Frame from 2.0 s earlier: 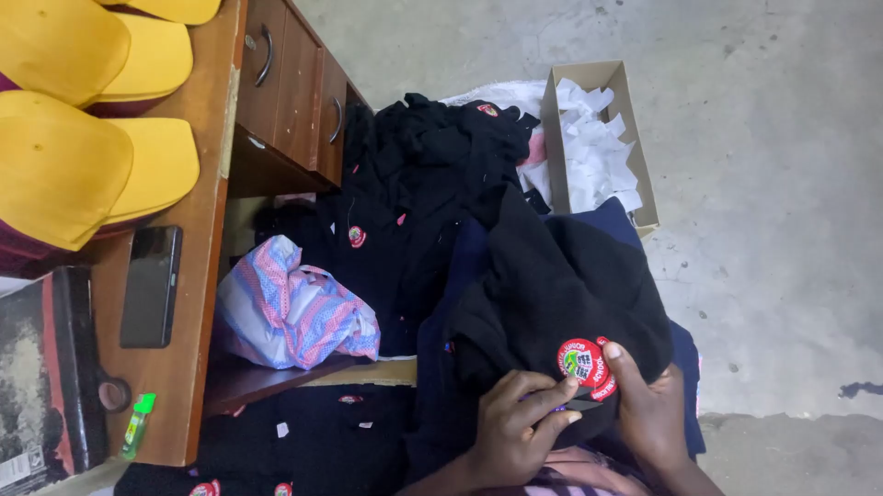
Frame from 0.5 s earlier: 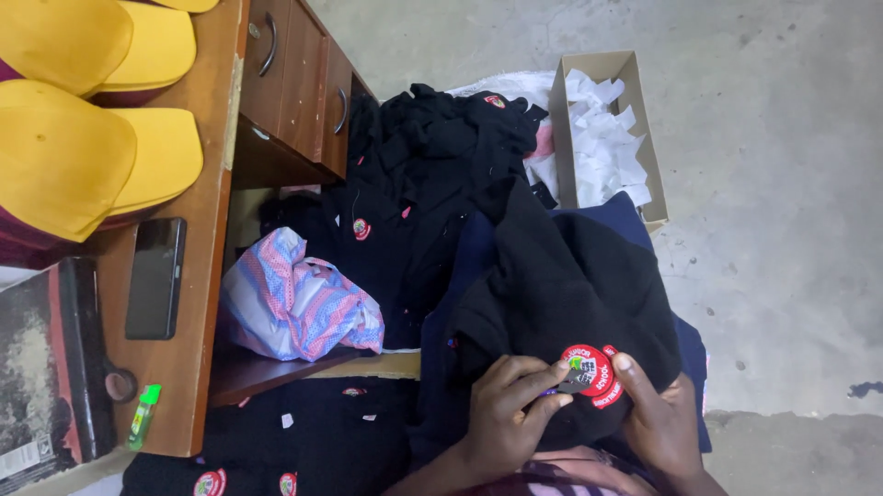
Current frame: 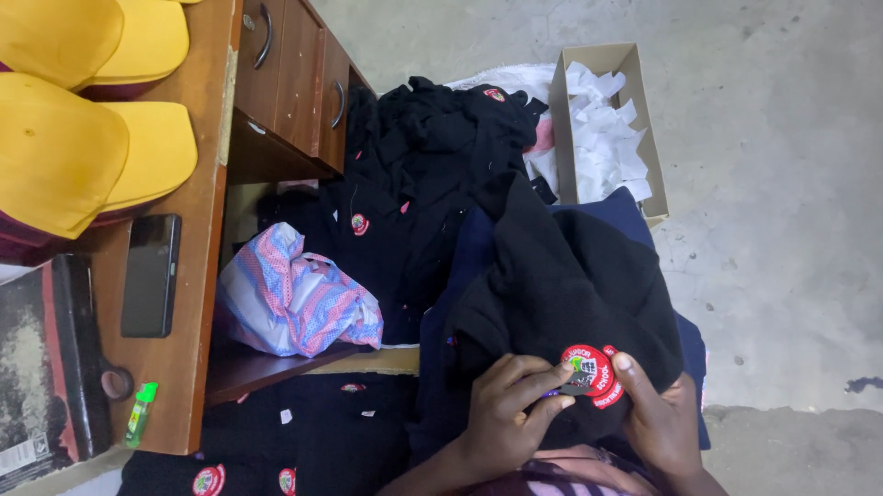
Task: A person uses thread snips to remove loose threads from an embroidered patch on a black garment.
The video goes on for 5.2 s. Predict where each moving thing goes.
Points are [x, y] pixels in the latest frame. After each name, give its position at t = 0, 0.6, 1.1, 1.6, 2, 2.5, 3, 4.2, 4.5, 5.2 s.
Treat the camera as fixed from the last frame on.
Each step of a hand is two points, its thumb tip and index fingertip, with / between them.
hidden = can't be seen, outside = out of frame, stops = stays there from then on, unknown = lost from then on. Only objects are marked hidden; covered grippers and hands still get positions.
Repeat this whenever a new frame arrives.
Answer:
right hand: [618, 350]/[607, 368] [619, 352]/[608, 360] [619, 350]/[608, 346] [610, 351]/[608, 383] [614, 352]/[601, 365] [614, 353]/[599, 349] [613, 370]/[607, 355] [616, 354]/[610, 333] [618, 349]/[610, 330] [622, 358]/[622, 331]

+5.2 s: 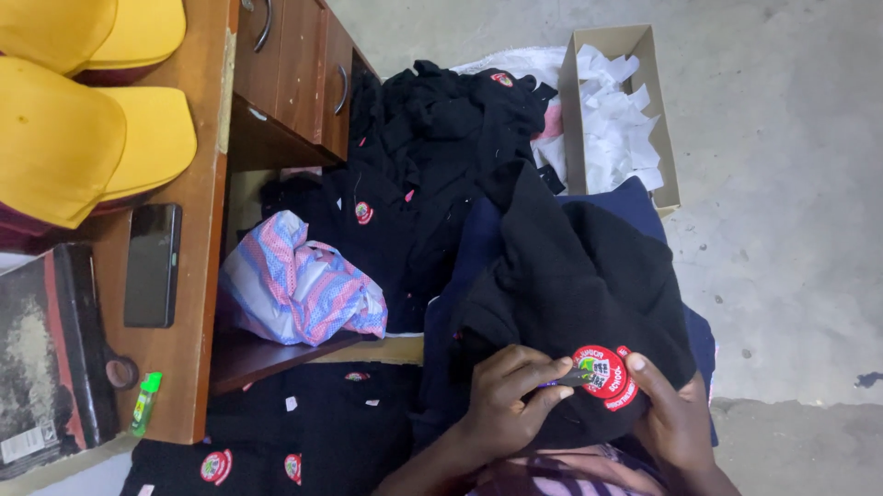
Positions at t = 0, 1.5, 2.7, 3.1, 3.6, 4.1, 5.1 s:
right hand: [631, 357]/[632, 329] [622, 366]/[619, 348] [628, 351]/[614, 337] [633, 354]/[625, 321] [620, 358]/[625, 323] [618, 359]/[628, 324] [612, 390]/[620, 360]

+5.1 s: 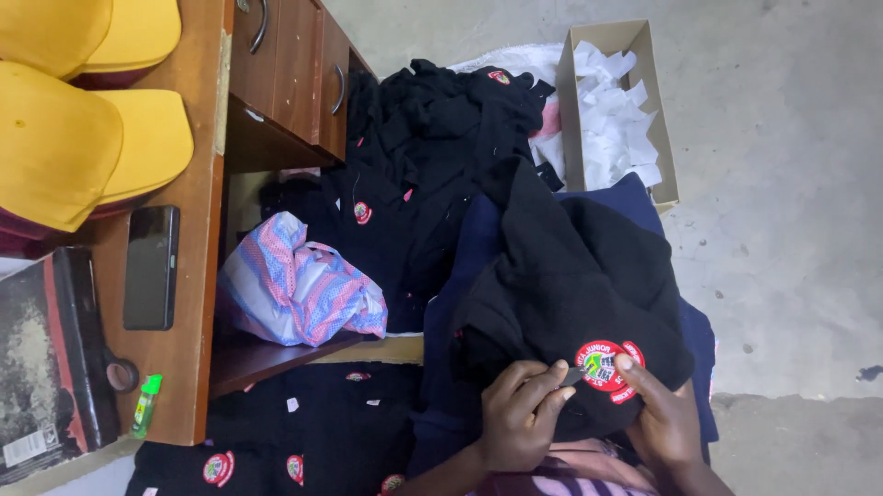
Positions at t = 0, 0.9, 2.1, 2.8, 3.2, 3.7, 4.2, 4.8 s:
left hand: [568, 386]/[563, 367] [576, 395]/[572, 370] [572, 387]/[567, 366] [574, 395]/[570, 372] [573, 395]/[571, 371] [583, 396]/[581, 374] [574, 390]/[568, 369] [573, 389]/[567, 368]
right hand: [611, 385]/[617, 355] [613, 377]/[620, 345] [618, 356]/[627, 331] [615, 386]/[620, 353] [611, 386]/[621, 352] [613, 376]/[614, 352] [613, 377]/[618, 348] [612, 382]/[624, 352]

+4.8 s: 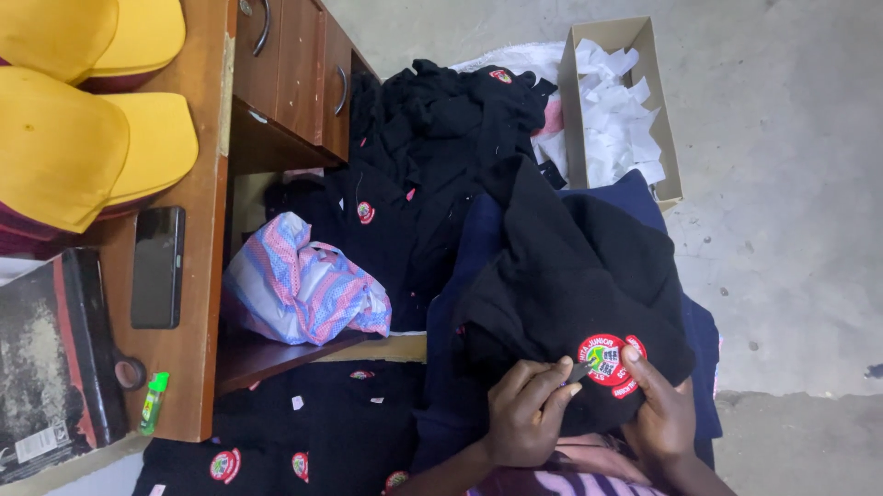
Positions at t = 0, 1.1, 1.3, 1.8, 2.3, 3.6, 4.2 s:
left hand: [575, 383]/[568, 362] [579, 373]/[574, 347] [581, 370]/[578, 343] [575, 364]/[582, 348] [577, 362]/[577, 344] [600, 394]/[588, 365] [600, 392]/[589, 366]
right hand: [614, 376]/[625, 346] [631, 353]/[619, 323] [623, 360]/[625, 331] [619, 353]/[616, 326] [621, 359]/[617, 326] [631, 342]/[616, 363] [628, 344]/[622, 367]

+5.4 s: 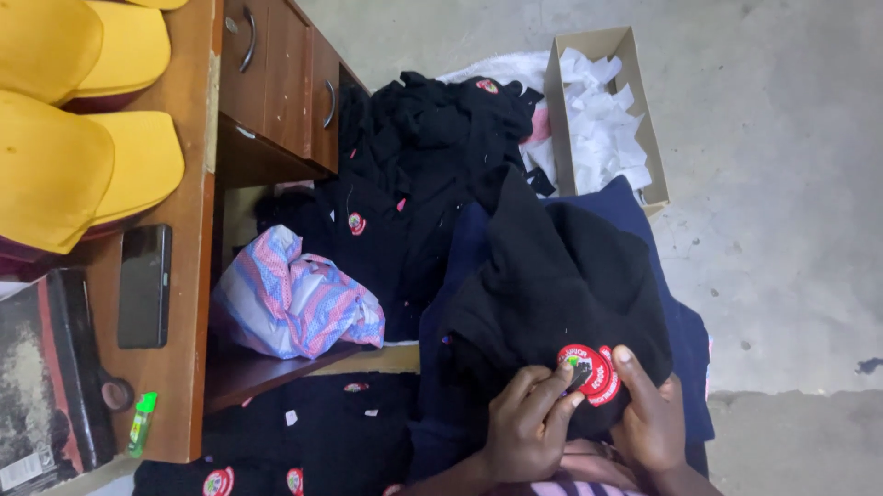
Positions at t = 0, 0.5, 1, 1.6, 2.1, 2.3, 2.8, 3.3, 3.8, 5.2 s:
purple thread snips: [575, 382] [577, 379] [573, 375] [549, 377] [550, 373] [548, 374] [560, 360] [559, 361] [562, 356] [575, 386]
left hand: [576, 393]/[570, 370] [578, 392]/[571, 369] [573, 388]/[568, 368] [570, 390]/[553, 349] [565, 376]/[562, 353] [564, 374]/[560, 351] [564, 364]/[559, 351] [565, 362]/[560, 353] [563, 361]/[558, 346] [579, 397]/[569, 371]
right hand: [613, 356]/[609, 391] [618, 349]/[599, 366] [611, 372]/[601, 364] [609, 392]/[606, 360] [594, 370]/[597, 347] [593, 370]/[596, 349] [591, 371]/[606, 333] [594, 372]/[602, 343] [596, 362]/[604, 334] [608, 343]/[610, 319]

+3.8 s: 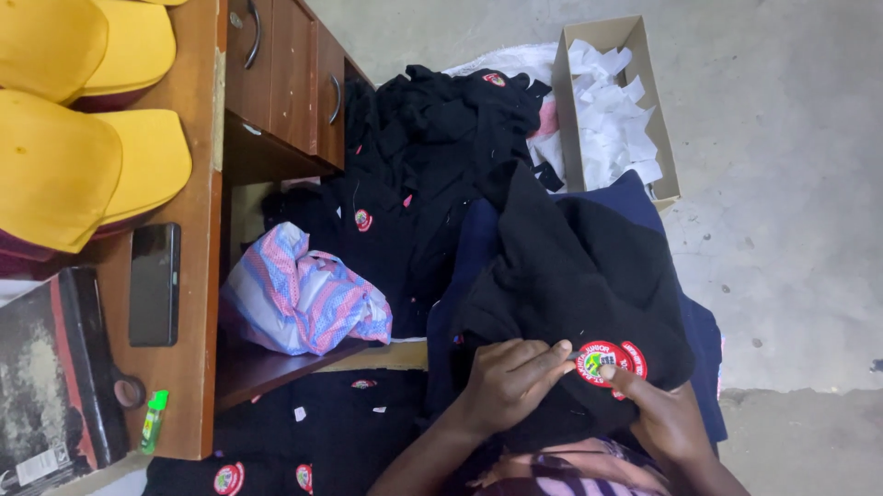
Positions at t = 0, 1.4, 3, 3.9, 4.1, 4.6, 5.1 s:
black garment with red embroidered patch: [575, 303] [576, 298] [559, 318] [562, 302] stops
purple thread snips: [570, 357] [583, 387] [514, 341] [597, 378] stops
left hand: [570, 361]/[566, 346] [587, 398]/[577, 372] [536, 334]/[546, 300] [599, 390]/[597, 352] [596, 382]/[600, 354] [598, 384]/[600, 349] [600, 386]/[603, 356]
right hand: [605, 363]/[612, 334] [617, 343]/[618, 319] [606, 379]/[661, 339] [636, 340]/[609, 354] [629, 338]/[619, 377] [628, 338]/[640, 386] [631, 339]/[631, 383]

